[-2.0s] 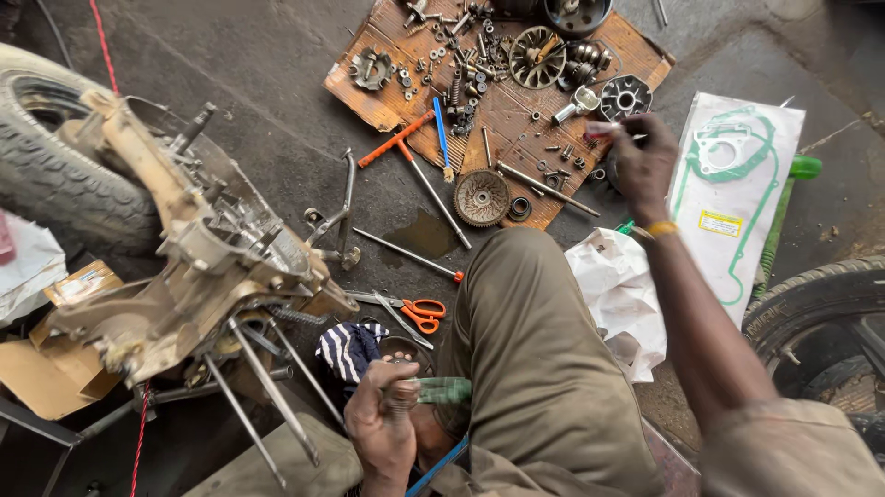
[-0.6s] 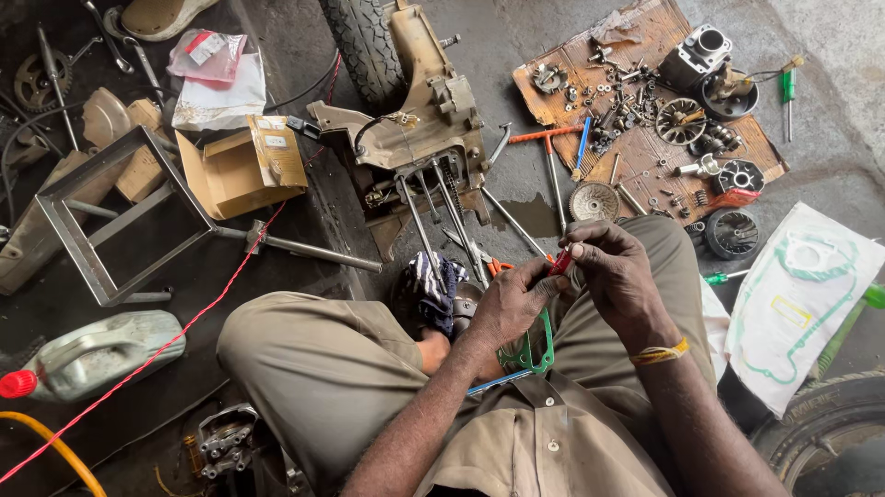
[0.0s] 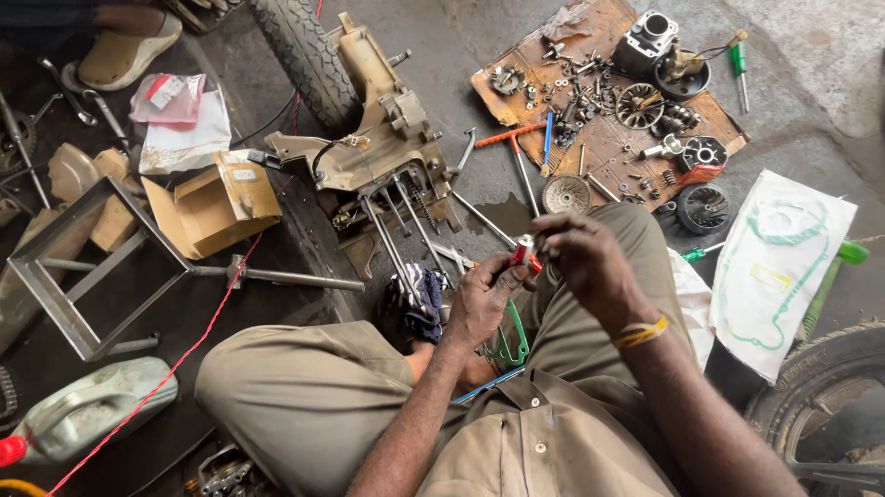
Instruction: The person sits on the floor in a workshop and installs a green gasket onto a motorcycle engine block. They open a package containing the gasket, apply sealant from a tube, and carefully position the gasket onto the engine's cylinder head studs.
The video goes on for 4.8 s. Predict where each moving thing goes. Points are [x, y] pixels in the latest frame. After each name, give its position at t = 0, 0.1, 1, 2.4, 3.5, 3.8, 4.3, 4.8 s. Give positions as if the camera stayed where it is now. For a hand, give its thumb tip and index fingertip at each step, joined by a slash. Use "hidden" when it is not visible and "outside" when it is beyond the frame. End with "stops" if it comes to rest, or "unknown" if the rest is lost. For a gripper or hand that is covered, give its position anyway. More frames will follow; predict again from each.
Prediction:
green cylinder gasket: [506, 335] [506, 335] [500, 338] [493, 347] [495, 349] [491, 353] [497, 307] [521, 282]
red sealant tube: [523, 255] [519, 253] [513, 255] [524, 269] [530, 274] [520, 280] [572, 222] [617, 171]
left hand: [525, 271]/[529, 266] [524, 267]/[526, 265] [520, 267]/[519, 270] [521, 281]/[518, 283] [527, 285]/[522, 280] [528, 288]/[522, 279] [496, 309]/[506, 297] [506, 272]/[500, 249]
right hand: [553, 237]/[540, 224] [540, 250]/[527, 232] [529, 250]/[521, 234] [546, 262]/[531, 210] [552, 255]/[547, 222] [553, 250]/[558, 223] [679, 218]/[707, 209] [673, 198]/[668, 206]

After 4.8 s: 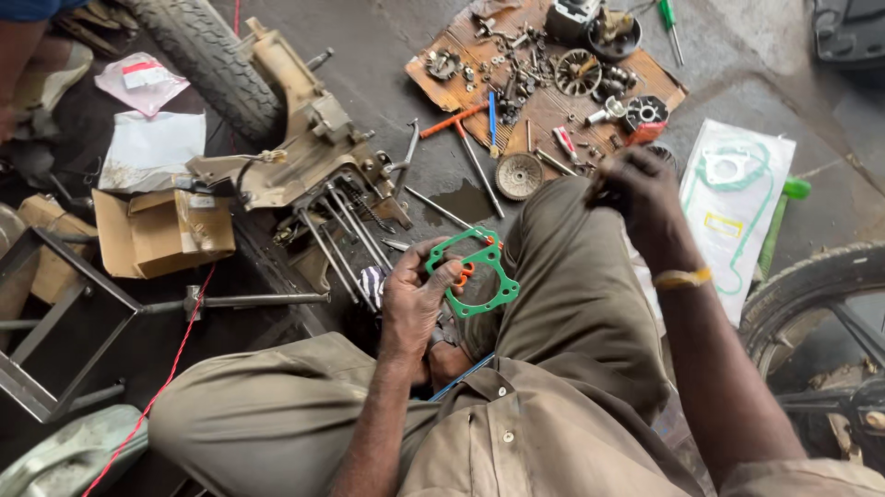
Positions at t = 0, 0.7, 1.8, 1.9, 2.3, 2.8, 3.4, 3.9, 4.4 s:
green cylinder gasket: [473, 272] [436, 260] [437, 250] [444, 251] [437, 250] [447, 241] [441, 272] [441, 279] [433, 266]
left hand: [455, 265]/[448, 242] [426, 260]/[415, 234] [439, 239]/[430, 227] [438, 246]/[436, 229] [416, 238]/[419, 240] [455, 245]/[461, 226] [418, 265]/[411, 255] [420, 267]/[413, 263] [413, 262]/[408, 257]
right hand: [609, 165]/[607, 174] [479, 239]/[476, 240] [463, 250]/[464, 245] [460, 248]/[463, 245] [452, 249]/[447, 242] [444, 249]/[469, 244] [457, 234]/[458, 220] [460, 205]/[459, 211] [460, 207]/[447, 205]

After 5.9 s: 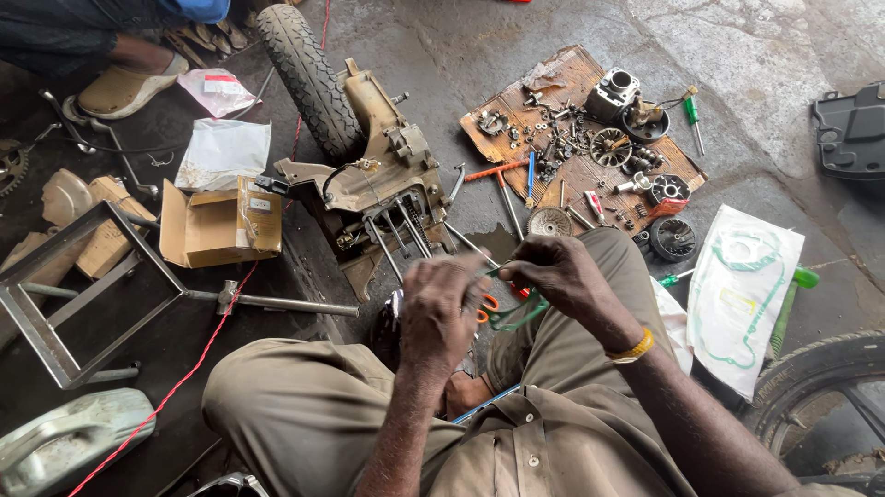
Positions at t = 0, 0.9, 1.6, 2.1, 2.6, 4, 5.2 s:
green cylinder gasket: [512, 297] [498, 295] [489, 286] [497, 277] [491, 283] [500, 280] [502, 290]
left hand: [480, 278]/[475, 256] [482, 280]/[476, 276] [475, 275]/[467, 270] [465, 269]/[460, 253] [489, 279]/[480, 272] [478, 273]/[474, 271] [478, 276]/[466, 277]
right hand: [510, 270]/[512, 273] [503, 285]/[495, 278] [503, 275]/[512, 273] [523, 255]/[522, 255] [511, 273]/[505, 270] [503, 283]/[504, 268] [512, 280]/[510, 283]

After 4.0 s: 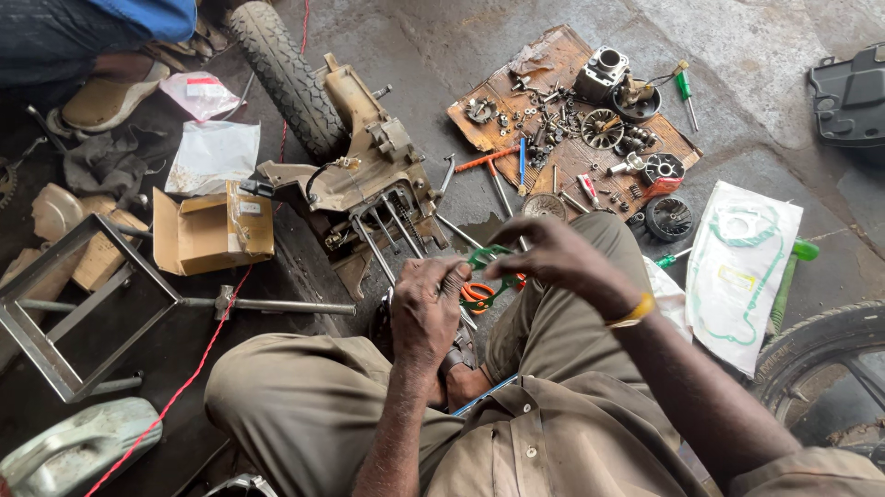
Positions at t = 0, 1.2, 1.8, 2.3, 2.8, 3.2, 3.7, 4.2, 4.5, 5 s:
green cylinder gasket: [489, 272] [492, 282] [487, 269] [483, 266] [479, 282] [482, 284] [480, 277] [483, 288] [486, 288] [471, 275]
left hand: [467, 266]/[463, 264] [467, 269]/[455, 271] [463, 271]/[449, 272] [452, 266]/[442, 268] [464, 271]/[457, 279] [471, 273]/[457, 287] [434, 260]/[439, 286] [465, 268]/[456, 276] [467, 271]/[456, 280] [415, 256]/[430, 268]
right hand: [493, 275]/[494, 260] [502, 271]/[501, 274] [508, 257]/[498, 259] [495, 245]/[499, 243] [524, 220]/[501, 243] [506, 228]/[500, 251] [499, 263]/[499, 276] [529, 232]/[505, 257] [505, 238]/[507, 259] [502, 283]/[498, 288]

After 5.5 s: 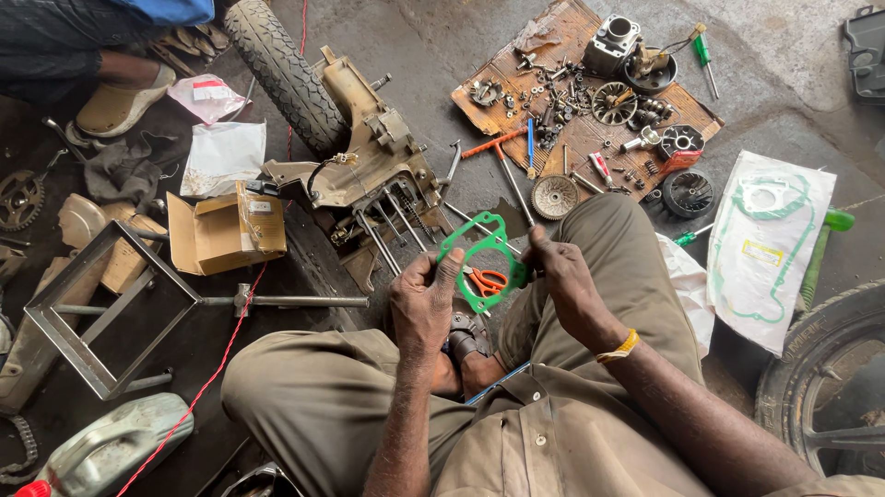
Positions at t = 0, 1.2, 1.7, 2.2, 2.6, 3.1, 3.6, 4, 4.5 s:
green cylinder gasket: [481, 261] [455, 251] [431, 263] [449, 270] [455, 260] [471, 255] [473, 266] [482, 269] [482, 288]
left hand: [456, 255]/[455, 273] [464, 289]/[451, 298] [449, 299]/[435, 304] [465, 307]/[449, 313] [419, 303]/[423, 293] [472, 290]/[466, 292] [469, 302]/[457, 309] [472, 304]/[462, 314] [472, 325]/[458, 332]
right hand: [535, 229]/[520, 266] [495, 280]/[491, 270] [525, 231]/[517, 241] [490, 263]/[490, 270] [492, 284]/[489, 287] [500, 285]/[495, 285] [498, 262]/[494, 267] [527, 250]/[523, 252] [490, 270]/[470, 249]

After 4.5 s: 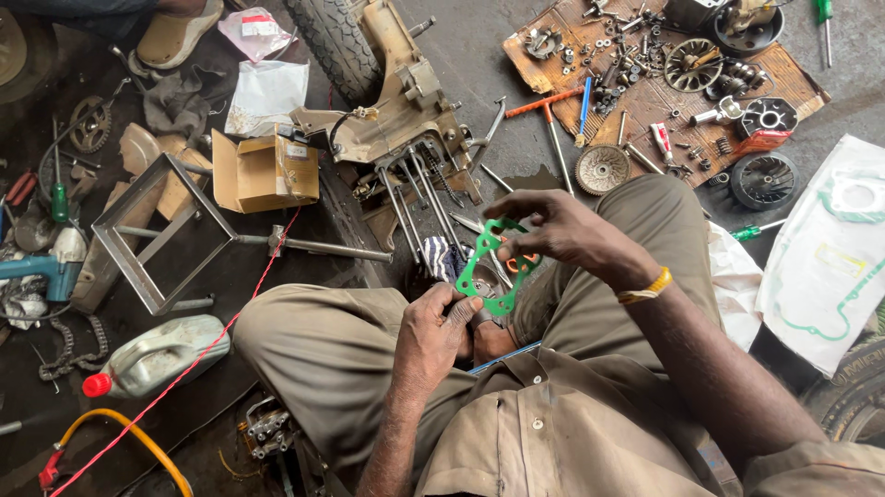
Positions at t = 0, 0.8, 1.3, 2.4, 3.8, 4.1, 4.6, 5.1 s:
green cylinder gasket: [495, 265] [484, 280] [494, 274] [466, 247] [447, 245] [443, 244] [456, 226] [447, 200]
left hand: [479, 301]/[466, 305] [452, 286]/[447, 287] [410, 279]/[418, 271] [436, 275]/[426, 258] [424, 260]/[412, 250] [420, 253]/[409, 246] [435, 260]/[416, 248] [418, 216]/[414, 214]
right hand: [503, 248]/[488, 222] [532, 214]/[532, 220] [526, 260]/[525, 257] [491, 226]/[491, 222] [467, 228]/[462, 217] [464, 220]/[463, 208] [492, 249]/[484, 237] [471, 245]/[474, 213]

